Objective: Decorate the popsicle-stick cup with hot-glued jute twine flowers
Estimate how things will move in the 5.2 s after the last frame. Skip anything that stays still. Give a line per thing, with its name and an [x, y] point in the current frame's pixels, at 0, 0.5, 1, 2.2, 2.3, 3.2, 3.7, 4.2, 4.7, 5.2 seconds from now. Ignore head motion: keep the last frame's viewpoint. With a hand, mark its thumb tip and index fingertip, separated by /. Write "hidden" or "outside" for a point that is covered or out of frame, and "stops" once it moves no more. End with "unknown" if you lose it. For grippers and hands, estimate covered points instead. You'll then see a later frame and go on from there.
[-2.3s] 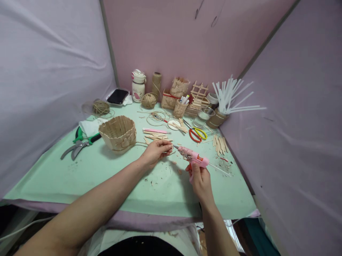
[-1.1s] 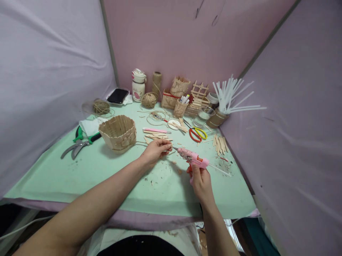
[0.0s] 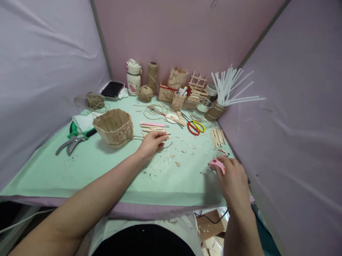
small wooden petal piece: [178, 164] [177, 164] [178, 164] [171, 139] [171, 139] [169, 140] [169, 140] [169, 140] hidden hidden
right hand: [211, 163]/[213, 160] [180, 164]/[178, 167] [181, 163]/[180, 165] [173, 139]/[171, 138] [172, 139]/[171, 138] [170, 139]/[170, 139] [170, 139]/[170, 139] [170, 139]/[170, 139] [171, 139]/[171, 143] [170, 139]/[170, 143]

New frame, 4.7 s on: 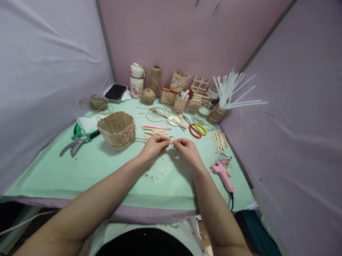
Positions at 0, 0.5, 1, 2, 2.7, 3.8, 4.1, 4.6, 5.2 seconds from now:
small wooden flower decoration: [171, 143] [171, 143] [171, 142] [171, 141] [170, 142] [133, 169] [123, 164] [113, 158] [120, 156]
left hand: [173, 142]/[170, 142] [173, 142]/[168, 139] [173, 141]/[167, 138] [171, 139]/[169, 141] [171, 140]/[170, 142] [132, 166]/[135, 169] [122, 161]/[123, 164] [109, 157]/[114, 159] [103, 153]/[96, 139]
right hand: [173, 142]/[173, 145] [172, 141]/[173, 146] [172, 140]/[173, 145] [172, 140]/[172, 144] [171, 142]/[172, 147] [137, 167]/[140, 171] [128, 157]/[131, 161] [115, 161]/[120, 162] [121, 156]/[126, 160]

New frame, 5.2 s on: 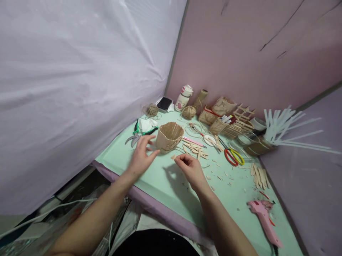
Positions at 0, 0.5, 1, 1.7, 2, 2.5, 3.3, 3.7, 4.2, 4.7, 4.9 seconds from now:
popsicle-stick cup with twine: [169, 137] [170, 137] [175, 138] [179, 142] [179, 141] [178, 139] [176, 142] [177, 144] [176, 144] [179, 144] [180, 144]
small wooden flower decoration: [173, 157] [185, 137] [195, 135] [181, 145] [180, 146] [182, 140] [178, 138] stops
left hand: [160, 151]/[157, 138] [170, 153]/[159, 129] [173, 149]/[164, 127] [179, 153]/[170, 132] [178, 153]/[171, 133] [177, 148]/[169, 130] [177, 152]/[171, 133] [175, 154]/[177, 136] stops
right hand: [175, 158]/[175, 162] [186, 139]/[186, 141] [197, 135]/[197, 138] [185, 145]/[185, 150] [185, 145]/[185, 149] [186, 141]/[183, 141] [182, 141]/[177, 140] [182, 142]/[178, 142] [186, 143]/[182, 139] [304, 180]/[322, 182] [267, 184]/[269, 181]

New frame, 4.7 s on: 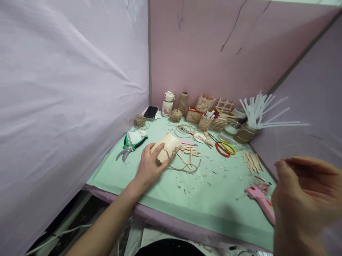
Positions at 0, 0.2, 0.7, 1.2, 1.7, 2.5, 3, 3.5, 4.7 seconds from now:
pink hot glue gun: [260, 198] [260, 198] [260, 198] [259, 193] [252, 166] [238, 189] [236, 189] [235, 190] [232, 165]
small wooden flower decoration: [165, 146] [165, 146] [164, 146] [163, 146] [162, 143] [166, 145] [165, 146] [163, 141] [168, 137]
left hand: [166, 159]/[163, 145] [165, 159]/[163, 145] [166, 158]/[163, 145] [164, 159]/[162, 146] [164, 156]/[161, 144] [166, 144]/[167, 146] [166, 145]/[166, 144] [162, 143]/[165, 142] [168, 139]/[167, 137]
right hand: [270, 159]/[283, 157] [246, 169]/[249, 166] [265, 201]/[271, 202] [259, 203]/[268, 215] [253, 189]/[252, 192] [231, 206]/[235, 194] [230, 202]/[232, 193] [229, 205]/[232, 194] [223, 182]/[206, 179]

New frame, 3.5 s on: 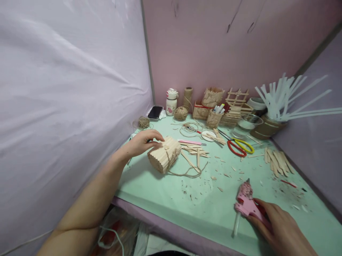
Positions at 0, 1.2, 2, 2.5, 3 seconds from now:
pink hot glue gun: [248, 206] [232, 184] [199, 183] stops
right hand: [247, 214]/[250, 201] [233, 192]/[213, 186] [198, 182]/[188, 175] stops

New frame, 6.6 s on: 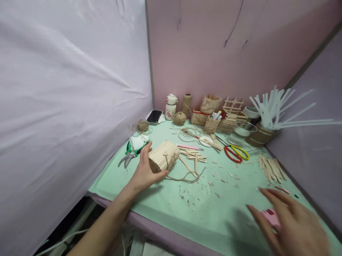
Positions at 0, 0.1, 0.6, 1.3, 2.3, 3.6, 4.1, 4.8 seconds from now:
popsicle-stick cup with twine: [164, 158] [163, 158] [160, 158] [161, 158] [161, 158] [183, 134] [180, 137] [158, 136]
small wooden flower decoration: [166, 154] [166, 154] [166, 154] hidden [165, 154] [176, 137] [171, 138] [153, 139]
left hand: [167, 171]/[152, 142] [166, 170]/[150, 143] [166, 170]/[148, 146] [166, 169]/[148, 146] [165, 169]/[148, 146] [181, 153]/[162, 125] [179, 151]/[168, 124] [161, 150]/[151, 129]
right hand: [250, 209]/[256, 194] [213, 191]/[215, 173] [170, 160]/[165, 152] [167, 163]/[162, 155] [167, 164]/[166, 145] [185, 148]/[185, 137] [184, 148]/[189, 137] [182, 164]/[183, 156]

